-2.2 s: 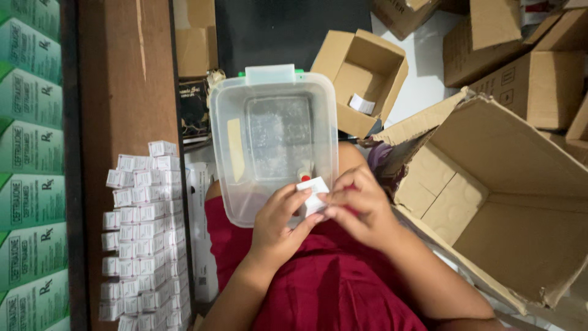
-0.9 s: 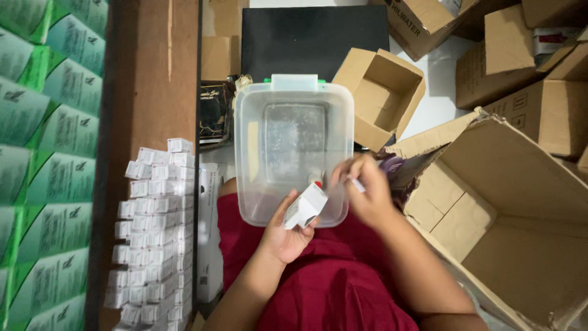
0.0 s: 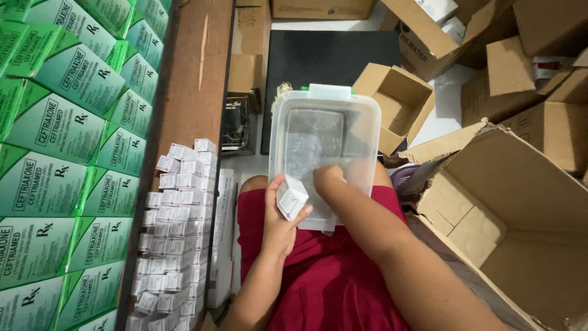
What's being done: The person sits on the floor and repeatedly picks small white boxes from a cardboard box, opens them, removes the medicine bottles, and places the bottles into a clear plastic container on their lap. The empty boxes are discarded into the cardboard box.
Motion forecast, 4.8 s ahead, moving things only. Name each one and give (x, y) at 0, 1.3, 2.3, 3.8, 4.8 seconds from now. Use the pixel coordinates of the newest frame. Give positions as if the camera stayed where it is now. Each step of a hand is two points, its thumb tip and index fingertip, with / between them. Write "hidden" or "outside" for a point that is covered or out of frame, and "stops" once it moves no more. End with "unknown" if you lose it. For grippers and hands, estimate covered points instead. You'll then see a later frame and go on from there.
small white medicine box: (291, 198) (314, 217) (326, 218) (318, 169) (361, 239)
glass vial with red cap: hidden (348, 279) (346, 274) (414, 235) (393, 273)
folded white paper leaflet: hidden hidden (369, 274) (445, 258) hidden
left hand: (311, 211)/(283, 175) (320, 225)/(311, 195) (330, 231)/(317, 200) (325, 175)/(312, 150) (372, 259)/(368, 237)
right hand: (320, 181)/(317, 174) (352, 281)/(332, 241) (354, 277)/(342, 213) (431, 220)/(416, 220) (373, 274)/(369, 237)

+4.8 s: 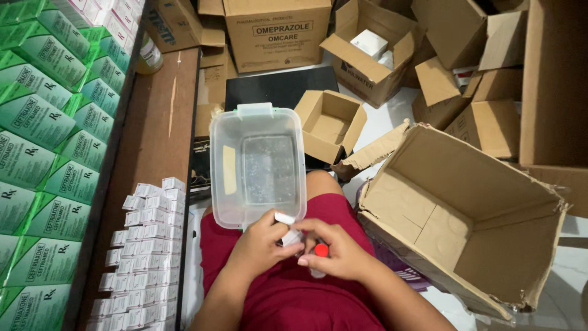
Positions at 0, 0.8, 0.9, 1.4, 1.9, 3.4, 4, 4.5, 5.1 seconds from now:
small white medicine box: (289, 232) (285, 249) (284, 249) (287, 251) (287, 237) (292, 234) (290, 225) stops
glass vial with red cap: (320, 257) (322, 262) (323, 263) (330, 258) (301, 242) hidden hidden hidden (301, 229)
folded white paper leaflet: hidden hidden hidden hidden hidden (303, 224) (296, 209) (290, 226) hidden
left hand: (301, 247)/(295, 228) (299, 275)/(280, 243) (300, 275)/(280, 239) (296, 271)/(285, 241) (295, 253)/(279, 236) (308, 243)/(281, 222) (301, 238)/(269, 222) (307, 242)/(277, 221) (304, 241)/(278, 219)
right hand: (304, 261)/(296, 229) (302, 270)/(296, 257) (304, 270)/(298, 258) (309, 263)/(311, 255) (290, 247)/(307, 241) (311, 225)/(313, 217) (295, 220)/(310, 206) (306, 228)/(290, 215) (297, 222)/(295, 218)

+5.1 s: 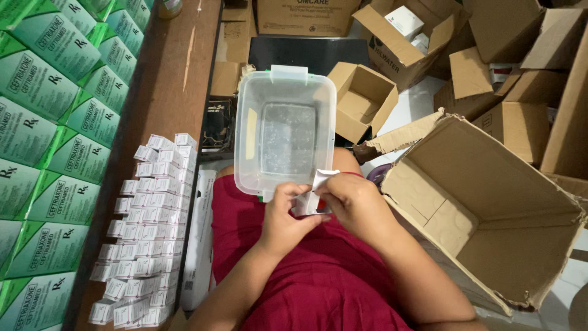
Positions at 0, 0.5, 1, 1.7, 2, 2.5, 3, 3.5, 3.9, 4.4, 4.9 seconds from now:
small white medicine box: (313, 200) (309, 194) (316, 206) (308, 203) (304, 205) (293, 164) (346, 182) (459, 196) (441, 201) (371, 194) (281, 178)
glass vial with red cap: (322, 204) (310, 198) hidden hidden hidden hidden hidden hidden hidden hidden hidden
clear plastic container: (285, 132) (285, 132) (285, 132) (285, 132) (285, 132) (292, 127) (273, 128) (333, 66) (274, 82) (261, 87) (260, 74)
left hand: (323, 216)/(300, 191) (315, 210)/(299, 186) (323, 227)/(316, 204) (322, 220)/(294, 186) (313, 211)/(300, 193) (261, 185)/(228, 167) (243, 186)/(237, 166) (282, 154)/(272, 118) (245, 155)/(229, 136) (252, 126)/(237, 127) (283, 200)/(287, 178)
right hand: (324, 196)/(323, 192) (317, 217)/(310, 191) (324, 210)/(325, 203) (320, 210)/(321, 204) (303, 231)/(307, 203) (290, 172)/(294, 153) (336, 190)/(360, 170) (449, 199)/(493, 195) (434, 200)/(464, 193) (366, 199)/(386, 175) (283, 193)/(286, 164)

